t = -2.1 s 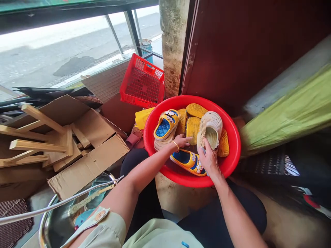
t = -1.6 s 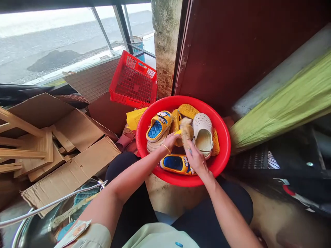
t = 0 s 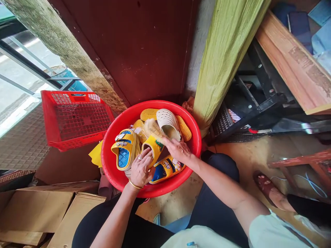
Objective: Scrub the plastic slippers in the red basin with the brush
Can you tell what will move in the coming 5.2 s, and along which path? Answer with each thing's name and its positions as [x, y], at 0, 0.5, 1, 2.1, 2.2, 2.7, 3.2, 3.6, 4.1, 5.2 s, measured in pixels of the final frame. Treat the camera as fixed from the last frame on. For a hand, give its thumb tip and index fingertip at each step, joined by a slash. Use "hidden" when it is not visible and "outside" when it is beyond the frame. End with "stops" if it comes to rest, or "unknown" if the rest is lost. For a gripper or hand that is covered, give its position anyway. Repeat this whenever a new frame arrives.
scrub brush with blue handle: [156, 132] [177, 124] [170, 127] [142, 152] [152, 140] [149, 143] [165, 134] [166, 135] [158, 142] [152, 144]
yellow slipper with green cartoon: [153, 149] [164, 148] [159, 152] [158, 149] [152, 152] [150, 148] [148, 145] [154, 147] [156, 148] [151, 151]
left hand: [154, 169]/[154, 165] [161, 170]/[164, 168] [155, 148]/[158, 150] [166, 160]/[166, 165] [165, 159]/[165, 164] [157, 158]/[157, 163] [146, 148]/[145, 156] [163, 157]/[156, 163] [155, 146]/[154, 150] [142, 142]/[146, 140]
right hand: [168, 147]/[163, 139] [171, 137]/[176, 124] [166, 144]/[169, 128] [165, 158]/[154, 151] [168, 153]/[159, 145] [168, 153]/[159, 145] [170, 150]/[165, 139] [171, 146]/[166, 136] [168, 157]/[161, 147] [164, 158]/[158, 150]

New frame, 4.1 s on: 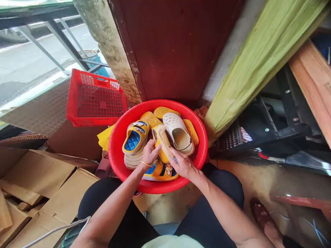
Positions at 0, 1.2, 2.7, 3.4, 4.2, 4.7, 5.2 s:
scrub brush with blue handle: [165, 141] [158, 142] [173, 153] [178, 150] [182, 147] [180, 129] [176, 131]
yellow slipper with green cartoon: [161, 146] [156, 147] [158, 144] [159, 141] [159, 138] [156, 138] [129, 121]
left hand: [161, 144]/[159, 148] [150, 137]/[153, 136] [161, 162]/[155, 161] [156, 141]/[161, 130] unknown
right hand: [171, 158]/[166, 147] [166, 158]/[162, 149] [167, 143]/[164, 148] unknown

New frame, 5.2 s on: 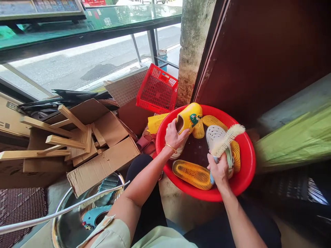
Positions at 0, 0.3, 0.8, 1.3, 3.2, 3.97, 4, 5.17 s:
scrub brush with blue handle: [224, 145] [216, 135] [197, 124] [198, 122] [233, 145] [189, 137] [187, 141] [205, 144]
yellow slipper with green cartoon: [188, 118] [182, 121] [182, 121] [184, 122] [175, 127] stops
small yellow slipper: [199, 130] [199, 130] [199, 130] [197, 119] [203, 133] [183, 148] [181, 143] [182, 135]
left hand: [188, 130]/[178, 120] [182, 131]/[172, 122] [182, 132]/[173, 123] [184, 132]/[175, 122] [195, 133]/[196, 129] [183, 132]/[182, 127] [181, 130]/[180, 126] [187, 148]/[178, 132]
right hand: [209, 154]/[213, 150] [204, 146]/[211, 140] [191, 138]/[201, 128] [195, 135]/[204, 125] [204, 155]/[212, 148] [195, 152]/[196, 140] [194, 155]/[193, 143] [204, 159]/[207, 146]

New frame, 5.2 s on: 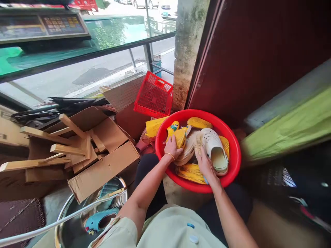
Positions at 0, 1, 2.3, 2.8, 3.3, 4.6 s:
scrub brush with blue handle: [199, 145] [214, 164] [198, 136] [195, 147] [205, 146] [214, 148]
yellow slipper with blue insole: [191, 173] [205, 175] [186, 148] [186, 148] [186, 148] [175, 134]
small yellow slipper: [178, 138] [190, 135] stops
left hand: [184, 149]/[175, 136] [198, 178]/[204, 163] [185, 142]/[191, 145] unknown
right hand: [199, 158]/[201, 147] [211, 160]/[211, 153] [201, 151]/[199, 142] [198, 163]/[198, 150] [202, 158]/[204, 148] [208, 160]/[224, 149]

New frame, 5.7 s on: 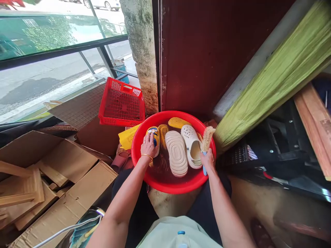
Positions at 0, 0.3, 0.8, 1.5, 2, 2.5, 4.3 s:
scrub brush with blue handle: [206, 143] [211, 143] [218, 143] [187, 143] [183, 132] [177, 149] hidden
yellow slipper with blue insole: [153, 139] [155, 141] [152, 140] [181, 153] stops
off-white perforated clog: [192, 145] [192, 145] [192, 145] [169, 141] [172, 143] [162, 137] [157, 135]
left hand: [157, 145]/[153, 134] [159, 146]/[156, 135] [161, 145]/[159, 135] [167, 141]/[171, 139] [172, 144]/[170, 138] [153, 133]/[163, 134] [153, 142]/[149, 131]
right hand: [202, 153]/[207, 149] [203, 153]/[208, 149] [207, 152]/[210, 146] [182, 150]/[184, 146] [191, 142]/[186, 133] [182, 164]/[178, 154] unknown

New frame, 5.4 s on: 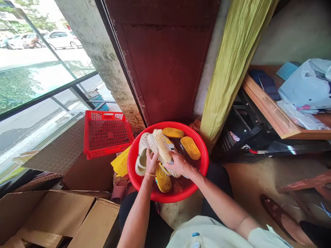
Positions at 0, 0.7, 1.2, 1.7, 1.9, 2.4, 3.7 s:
scrub brush with blue handle: [163, 147] [161, 137] [174, 157] [180, 153] [182, 151] [188, 144] [182, 141]
off-white perforated clog with charm: [162, 153] [161, 159] [149, 152] [146, 150] [142, 148] [154, 147] [164, 162]
yellow slipper with teal insole: [190, 147] [190, 147] [190, 147] [190, 147] [190, 147] [190, 147] [170, 138]
left hand: [157, 152]/[149, 147] [156, 157]/[157, 151] [137, 152]/[139, 145] [140, 152]/[142, 146] [137, 148]/[137, 142] [151, 148]/[147, 146] [162, 148]/[165, 147]
right hand: [164, 165]/[162, 156] [168, 149]/[165, 141] [183, 168]/[176, 164] unknown

